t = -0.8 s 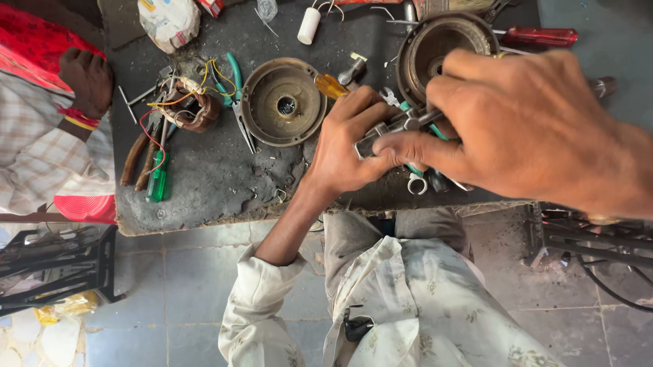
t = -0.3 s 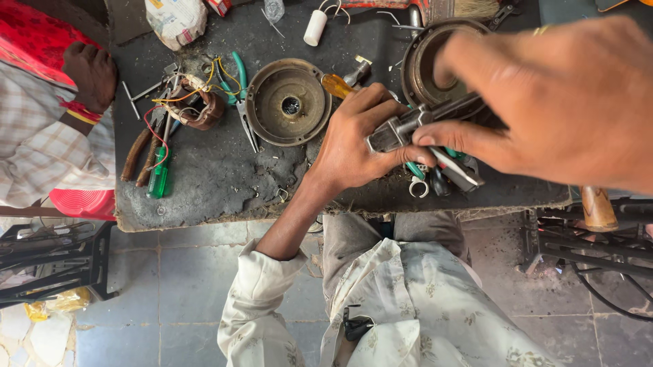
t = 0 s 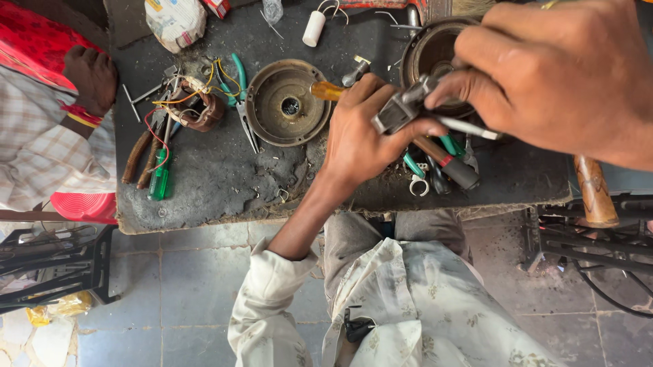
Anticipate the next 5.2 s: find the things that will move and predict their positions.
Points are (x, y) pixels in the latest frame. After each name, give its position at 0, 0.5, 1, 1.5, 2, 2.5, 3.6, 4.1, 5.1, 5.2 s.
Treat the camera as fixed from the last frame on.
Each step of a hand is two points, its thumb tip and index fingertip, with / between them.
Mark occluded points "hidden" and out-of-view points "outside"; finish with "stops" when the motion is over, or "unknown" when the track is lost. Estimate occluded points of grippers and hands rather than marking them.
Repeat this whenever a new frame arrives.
metal bearing puller: (413, 102) (423, 56) (358, 16) (361, 51) (370, 44) stops
yellow-handled screwdriver: (332, 93) (347, 102) (315, 88) (317, 88) stops
copper-wound motor stator with shaft: hidden hidden (388, 117) (388, 117) (388, 117) (388, 117) (380, 109) (379, 107) (383, 118) (387, 122)
left hand: (434, 133)/(398, 103) (449, 73)/(417, 71) outside/(363, 37) (387, 12)/(350, 44) (351, 33)/(336, 26) (334, 140)/(325, 127) (358, 145)/(353, 140) (354, 144)/(351, 140) (386, 155)/(373, 88) (385, 162)/(382, 87)
right hand: (438, 92)/(479, 63) (429, 47)/(451, 34) (406, 179)/(409, 144) (380, 167)/(389, 145) (387, 171)/(394, 159) (385, 171)/(396, 167) (388, 147)/(400, 125) (386, 148)/(401, 125) (385, 144)/(397, 123) (387, 144)/(395, 123)

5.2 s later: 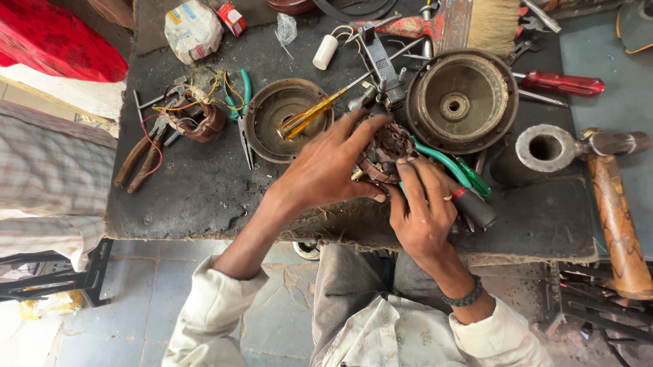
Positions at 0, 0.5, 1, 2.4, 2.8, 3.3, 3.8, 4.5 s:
copper-wound motor stator with shaft: (384, 153) (368, 156) (322, 139) (348, 154) (348, 154) (350, 154) stops
left hand: (384, 195)/(388, 112) (381, 197)/(361, 137) (310, 154)/(315, 138) (367, 173)/(332, 143) (367, 174)/(332, 143) (368, 175)/(333, 144) (367, 176)/(333, 144) (373, 178)/(335, 141)
right hand: (389, 175)/(398, 154) (393, 179)/(392, 163) (375, 189)/(396, 170) (378, 199)/(377, 184) (377, 198)/(376, 183) (378, 200)/(378, 184) (378, 200)/(377, 185) (376, 206)/(383, 167)

